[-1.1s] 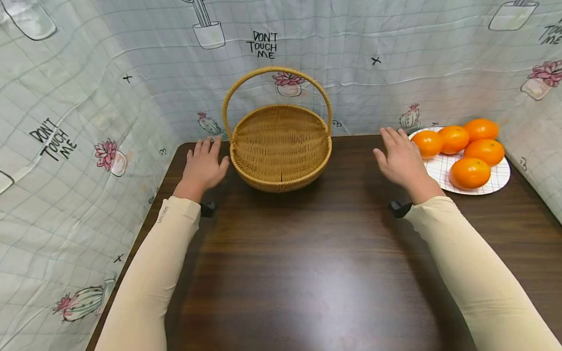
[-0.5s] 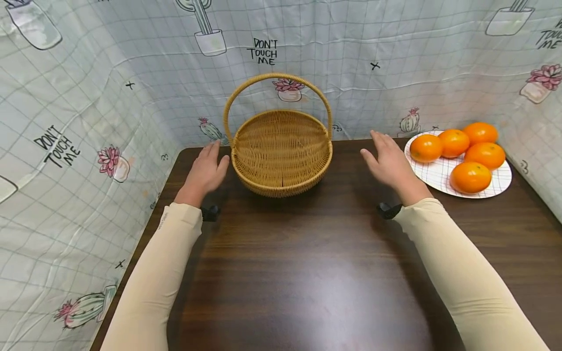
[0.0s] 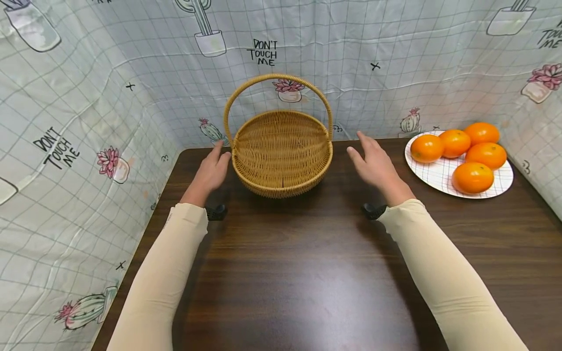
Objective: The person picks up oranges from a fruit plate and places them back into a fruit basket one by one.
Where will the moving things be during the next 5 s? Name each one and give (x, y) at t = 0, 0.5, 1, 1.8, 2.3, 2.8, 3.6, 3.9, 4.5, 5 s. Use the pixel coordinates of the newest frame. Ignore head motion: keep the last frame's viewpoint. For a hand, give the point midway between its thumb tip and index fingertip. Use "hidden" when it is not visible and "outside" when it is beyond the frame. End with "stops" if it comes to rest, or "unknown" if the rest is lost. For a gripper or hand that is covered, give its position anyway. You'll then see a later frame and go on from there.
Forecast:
wicker basket with handle: (282, 154) (282, 154) (281, 154) (287, 155) (303, 154) (320, 154) (343, 154) (350, 153) (356, 153) (356, 151)
right hand: (354, 140) (341, 140) (330, 143) (336, 145) (352, 145) (371, 145) (395, 144) (404, 144) (408, 144) (408, 142)

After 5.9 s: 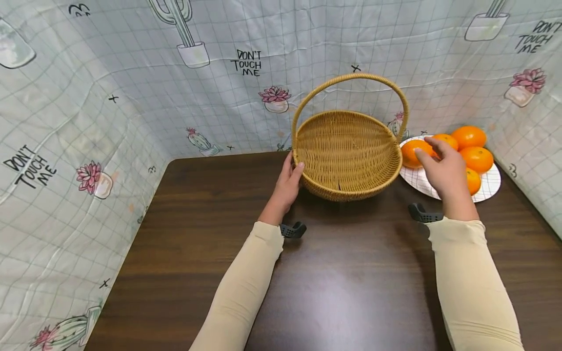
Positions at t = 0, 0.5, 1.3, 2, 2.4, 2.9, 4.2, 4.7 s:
orange: (470, 181) (470, 181) (449, 176) (434, 157) (420, 151) (401, 149) (328, 154) (328, 154)
right hand: (420, 142) (455, 161) (446, 165) (432, 148) (418, 144) (400, 145) (408, 142) (414, 140)

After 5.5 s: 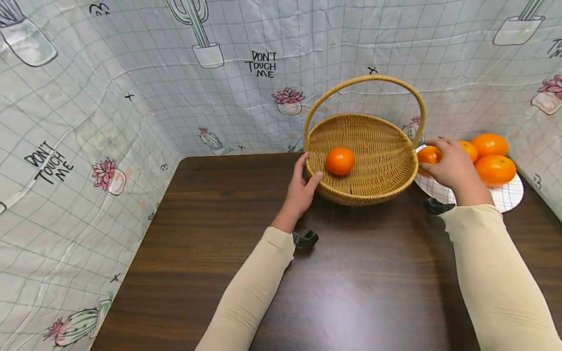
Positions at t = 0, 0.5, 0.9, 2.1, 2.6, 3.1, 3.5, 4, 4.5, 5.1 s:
orange: (430, 159) (428, 157) (427, 159) (437, 158) (444, 150) (436, 146) (422, 149) (411, 156) (405, 158) (357, 160)
right hand: (422, 151) (417, 155) (419, 159) (433, 155) (440, 147) (434, 145) (419, 147) (409, 153) (406, 155) (415, 157)

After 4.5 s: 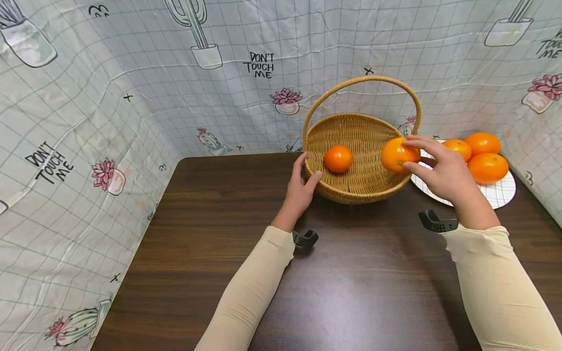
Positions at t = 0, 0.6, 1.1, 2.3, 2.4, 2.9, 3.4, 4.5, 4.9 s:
orange: (400, 155) (351, 158) stops
right hand: (402, 154) (410, 156) (423, 154) (457, 153) (459, 153) (466, 157) (472, 159) (476, 166) (472, 164)

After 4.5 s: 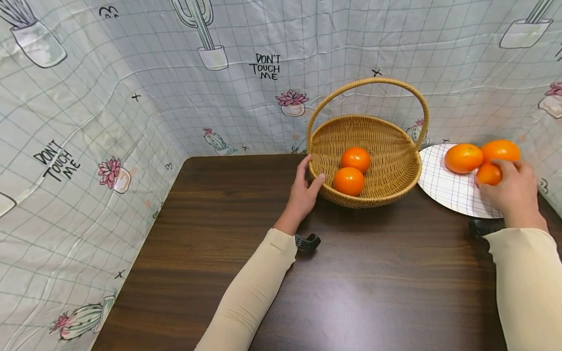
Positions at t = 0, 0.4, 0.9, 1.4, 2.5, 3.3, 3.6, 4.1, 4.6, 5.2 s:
orange: (492, 175) (489, 173) (483, 167) (469, 162) (437, 161) (418, 161) (372, 178) stops
right hand: (488, 172) (484, 169) (475, 162) (461, 157) (432, 160) (414, 160) (414, 159) (422, 159) (431, 155) (438, 152)

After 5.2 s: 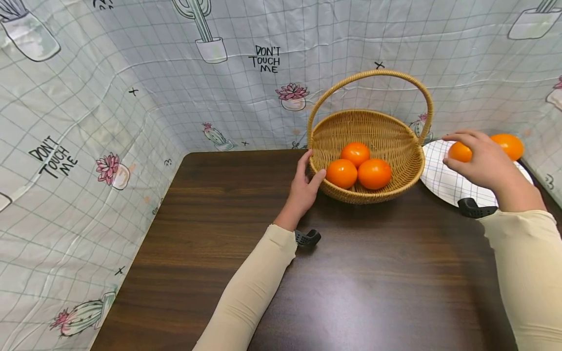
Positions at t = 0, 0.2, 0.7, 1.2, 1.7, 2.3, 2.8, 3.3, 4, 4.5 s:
orange: (463, 153) (463, 153) (463, 153) (463, 153) (462, 153) (460, 155) (458, 153) (457, 151) (453, 153) (447, 150)
right hand: (442, 148) (446, 146) (452, 145) (456, 145) (454, 149) (455, 153) (452, 150) (452, 148) (451, 150) (444, 151)

